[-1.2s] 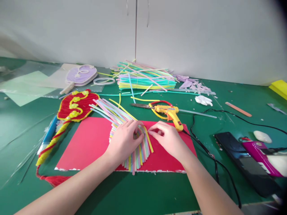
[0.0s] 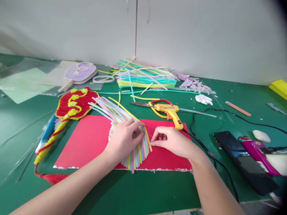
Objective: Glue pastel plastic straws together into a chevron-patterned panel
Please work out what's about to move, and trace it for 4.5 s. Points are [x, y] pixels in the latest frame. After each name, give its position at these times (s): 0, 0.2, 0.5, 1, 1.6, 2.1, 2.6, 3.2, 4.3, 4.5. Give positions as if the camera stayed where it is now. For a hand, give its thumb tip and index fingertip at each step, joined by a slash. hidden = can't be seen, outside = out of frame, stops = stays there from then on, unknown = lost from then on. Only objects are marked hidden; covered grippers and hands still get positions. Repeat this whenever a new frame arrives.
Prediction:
pastel chevron straw panel: [135, 146] [135, 147] [135, 147] [135, 147] [136, 145] [137, 142] [137, 141] [136, 143] [136, 145] [135, 146]
yellow hot glue gun: [170, 111] [170, 111] [170, 111] [170, 111] [170, 111] [169, 110] [189, 100] [194, 102] stops
left hand: [141, 131]/[145, 127] [141, 131]/[145, 126] [141, 131]/[145, 126] [141, 132]/[145, 127] [136, 127]/[142, 123] [135, 127]/[141, 124] [135, 128]/[141, 125] [136, 128]/[141, 126] [141, 131]/[143, 130] [140, 131]/[143, 129]
right hand: [151, 142]/[153, 143] [150, 143]/[153, 145] [150, 143]/[153, 144] [150, 146]/[153, 147] [161, 117]/[161, 121] [173, 117]/[175, 121] [192, 108]/[193, 112] [160, 118]/[156, 120] [149, 127]/[145, 128] [150, 127]/[147, 128]

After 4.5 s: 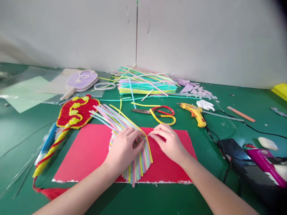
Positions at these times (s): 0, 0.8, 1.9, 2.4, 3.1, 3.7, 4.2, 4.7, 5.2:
right hand: [151, 136]/[148, 137] [153, 139]/[151, 142] [157, 144]/[160, 147] [162, 129]/[164, 132] [182, 115]/[183, 115] [188, 115]/[193, 103] [184, 115]/[185, 107] [178, 116]/[181, 119] [174, 119]/[180, 121]

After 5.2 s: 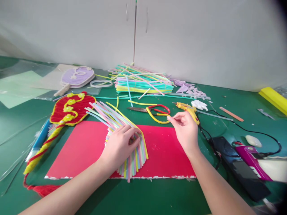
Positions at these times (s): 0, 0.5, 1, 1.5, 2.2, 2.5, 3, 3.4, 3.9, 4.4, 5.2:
right hand: [169, 117]/[174, 119] [169, 118]/[172, 116] [169, 118]/[169, 117] [171, 117]/[170, 119] [168, 119]/[169, 120] [166, 120]/[168, 119] [164, 121]/[168, 124] [169, 118]/[166, 122] [165, 120]/[168, 120] [167, 119]/[170, 121] [146, 140]/[143, 140]

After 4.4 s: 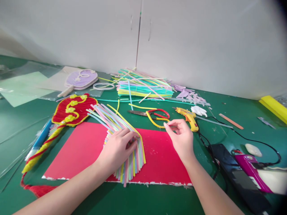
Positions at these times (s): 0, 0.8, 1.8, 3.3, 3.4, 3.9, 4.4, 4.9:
pastel chevron straw panel: [130, 155] [132, 151] [133, 150] [124, 146] [124, 146] [122, 144] [124, 146] [142, 125]
left hand: [135, 140]/[139, 139] [139, 145]/[139, 140] [138, 152]/[139, 140] [126, 128]/[127, 130] [117, 121]/[119, 127] [107, 117]/[110, 124] [100, 113]/[104, 115] [122, 123]/[131, 122]
right hand: [166, 124]/[169, 125] [144, 144]/[141, 144] [145, 160]/[149, 160] [147, 147]/[148, 147] [147, 143]/[149, 147] [136, 125]/[135, 127] [126, 124]/[132, 120] [160, 119]/[160, 113]

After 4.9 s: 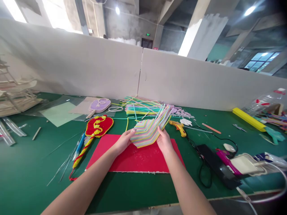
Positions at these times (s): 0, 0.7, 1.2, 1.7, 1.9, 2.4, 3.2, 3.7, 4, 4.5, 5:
pastel chevron straw panel: [148, 131] [149, 130] [145, 131] [141, 125] [143, 128] [143, 128] [145, 138] [147, 144] [147, 142] stops
left hand: [136, 130]/[140, 130] [127, 122]/[134, 127] [133, 130]/[136, 128] [128, 125]/[131, 122] [132, 128]/[134, 124] [132, 128]/[134, 125] [134, 130]/[134, 125] [132, 134]/[135, 131] [132, 135]/[135, 131] [129, 133]/[133, 131] [123, 128]/[126, 127]
right hand: [158, 126]/[158, 123] [161, 125]/[162, 122] [160, 125]/[153, 123] [158, 128]/[153, 120] [157, 130]/[152, 120] [156, 129]/[153, 119] [155, 141]/[158, 131] [161, 159]/[165, 147] [161, 156]/[166, 145] [171, 140]/[168, 142] [144, 104]/[145, 106]

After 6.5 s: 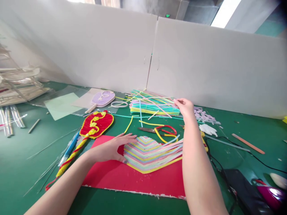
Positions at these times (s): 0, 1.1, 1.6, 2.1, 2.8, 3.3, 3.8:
left hand: [127, 161]/[138, 142] [131, 152]/[133, 153] [132, 136]/[128, 145] [130, 131]/[127, 141] stops
right hand: [173, 99]/[175, 101] [173, 99]/[175, 100] [167, 103]/[167, 104] [151, 105]/[149, 105] [151, 107]/[150, 106] [152, 106]/[152, 108] [158, 99]/[156, 98]

